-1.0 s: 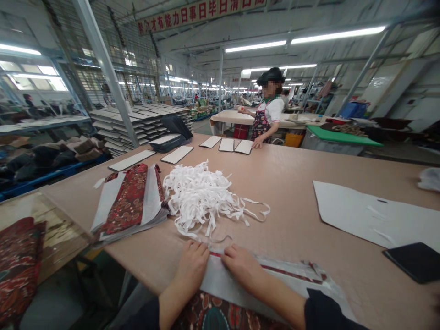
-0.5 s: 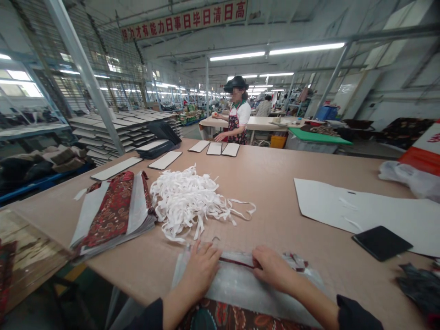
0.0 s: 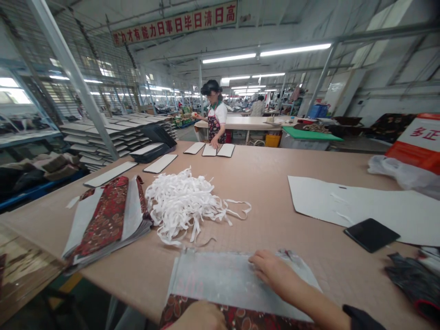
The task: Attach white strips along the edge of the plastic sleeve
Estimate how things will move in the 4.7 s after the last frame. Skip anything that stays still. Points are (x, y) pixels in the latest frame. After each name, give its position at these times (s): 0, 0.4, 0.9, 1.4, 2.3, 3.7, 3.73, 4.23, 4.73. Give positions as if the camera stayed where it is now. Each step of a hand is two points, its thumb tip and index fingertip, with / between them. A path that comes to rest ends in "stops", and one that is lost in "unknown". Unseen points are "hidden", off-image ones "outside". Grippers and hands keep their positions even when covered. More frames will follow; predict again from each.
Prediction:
floral fabric piece with translucent sleeve: (237, 289) (244, 288) (241, 286) (235, 276) stops
white strip: hidden hidden hidden hidden hidden (303, 213) (299, 216) (238, 247) (232, 266)
left hand: outside (233, 273)/(234, 267) (190, 263)/(193, 262) (189, 231)/(198, 221) (191, 230)/(195, 208) (180, 221)/(183, 205) (184, 221)/(187, 205) (235, 235)/(236, 240) (207, 227)/(212, 229)
right hand: (261, 272)/(254, 274) (257, 273)/(251, 275) (305, 273)/(292, 266) (208, 245)/(206, 248) (212, 217)/(206, 208) (287, 190)/(284, 196) (284, 194)/(280, 200) (241, 248)/(241, 258) unknown

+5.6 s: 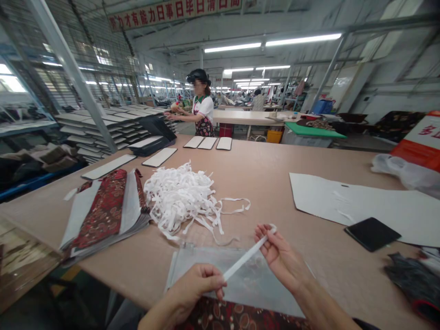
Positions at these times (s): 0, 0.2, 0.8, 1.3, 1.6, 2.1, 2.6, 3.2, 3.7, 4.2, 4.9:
white strip: (247, 256) (252, 251) (230, 256) (231, 258) (231, 254) (234, 254) (231, 254) (236, 254) (236, 253) (236, 253) (231, 255)
left hand: (226, 279)/(223, 288) (206, 266)/(200, 274) (188, 254)/(187, 259) (186, 254)/(187, 258) (188, 253)/(190, 254) (195, 267)/(213, 253) (215, 263)/(224, 253) (246, 268)/(251, 260) (253, 267)/(265, 256) (254, 266)/(266, 257) (246, 272)/(250, 259)
right hand: (266, 232)/(267, 227) (275, 242)/(273, 239) (265, 258)/(263, 260) (264, 258)/(264, 262) (266, 257)/(264, 259) (268, 259)/(266, 261) (271, 262)/(266, 261) (294, 260)/(289, 259) (298, 260)/(293, 259) (305, 262)/(299, 259) (288, 276)/(274, 266)

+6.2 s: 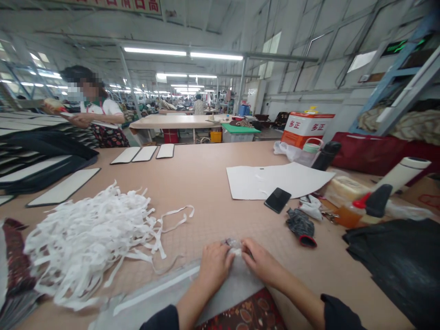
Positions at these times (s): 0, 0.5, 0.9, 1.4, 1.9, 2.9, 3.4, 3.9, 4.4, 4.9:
floral fabric piece with translucent sleeve: (196, 298) (196, 291) (193, 289) (194, 289) (192, 289) (194, 292) (194, 299) (192, 309) (198, 305) (193, 312)
white strip: (182, 276) (181, 276) (180, 275) (181, 275) (180, 276) (180, 277) (174, 281) (151, 296) (191, 276) (185, 282)
left hand: (230, 254)/(230, 252) (232, 255)/(235, 253) (230, 254)/(233, 252) (231, 257)/(236, 251) (231, 258)/(235, 250) (224, 253)/(227, 255) (208, 270)/(210, 271) (195, 272)/(196, 275) (178, 280)/(181, 281) (165, 289)/(167, 292)
right hand: (245, 254)/(242, 252) (240, 249)/(235, 239) (242, 248)/(237, 244) (241, 247)/(239, 248) (238, 245)/(237, 246) (238, 249)/(232, 251) (235, 264)/(228, 260) (213, 267)/(211, 271) (228, 261)/(223, 267) unknown

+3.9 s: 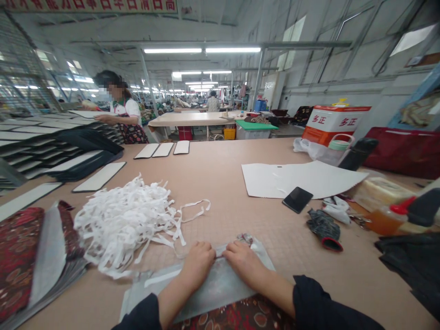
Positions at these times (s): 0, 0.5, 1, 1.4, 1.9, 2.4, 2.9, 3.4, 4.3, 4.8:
floral fabric piece with translucent sleeve: (210, 291) (214, 290) (208, 296) (204, 302) (202, 307) (201, 306) (197, 306) stops
white strip: (175, 274) (209, 261) (204, 266) hidden hidden hidden hidden hidden hidden hidden
left hand: (214, 258)/(214, 261) (198, 263)/(200, 265) (187, 270)/(188, 273) (180, 277)/(178, 281) (163, 288)/(161, 290) (154, 300)/(157, 294) (134, 306)/(138, 290) (136, 297)/(136, 280) (138, 304)/(148, 286) (139, 301)/(150, 285)
right hand: (230, 256)/(228, 259) (245, 252)/(240, 258) unknown

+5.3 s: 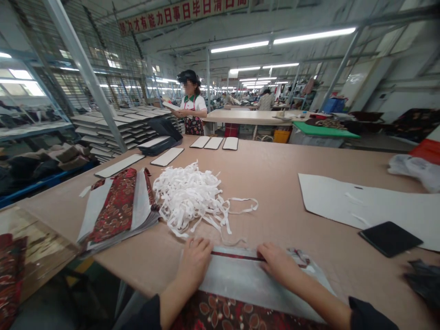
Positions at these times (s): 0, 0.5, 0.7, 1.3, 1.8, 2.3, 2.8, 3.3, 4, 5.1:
floral fabric piece with translucent sleeve: (246, 286) (238, 314) (201, 321) hidden hidden hidden hidden hidden hidden hidden
white strip: hidden hidden hidden (244, 231) (232, 215) (294, 190) (283, 205) (313, 197) (266, 236) (241, 256)
tangled white strip: hidden hidden hidden hidden hidden (262, 201) (257, 218) (246, 207) (233, 195) (233, 195)
left hand: (209, 254)/(214, 249) (222, 311)/(218, 311) outside (192, 218)/(204, 207) (201, 224)/(211, 210) (190, 212)/(196, 205) (259, 226)/(259, 205) (244, 198)/(246, 186) (256, 249)/(249, 249) (196, 251)/(197, 248)
right hand: (263, 262)/(259, 261) (312, 321)/(290, 300) (270, 275)/(260, 270) (266, 241)/(267, 247) (230, 209)/(229, 208) (312, 184)/(310, 188) (282, 194)/(276, 195) (313, 193)/(312, 190) (278, 226)/(280, 224) (280, 258)/(278, 259)

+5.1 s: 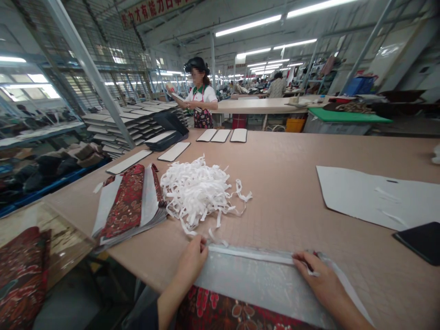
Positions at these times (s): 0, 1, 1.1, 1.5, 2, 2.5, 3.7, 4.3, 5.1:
floral fabric piece with translucent sleeve: (251, 288) (251, 288) (251, 288) (251, 288) (251, 288) (251, 288) (283, 283) (288, 280) (286, 277)
white strip: (253, 256) (255, 255) (253, 254) (251, 253) (254, 253) (257, 252) stops
left hand: (204, 249)/(206, 246) (208, 259)/(223, 251) (210, 258)/(222, 250) (225, 260)/(239, 251) (266, 271)/(271, 266) (276, 270)/(290, 259) (276, 259)/(279, 263) (326, 262)/(321, 256) (324, 264)/(329, 264)
right hand: (297, 261)/(294, 261) (299, 262)/(295, 265) (298, 262)/(295, 265) (299, 261)/(294, 263) (318, 264)/(311, 264) (338, 268)/(331, 263) (347, 277)/(345, 281) (342, 269)/(333, 252) (336, 259)/(334, 262)

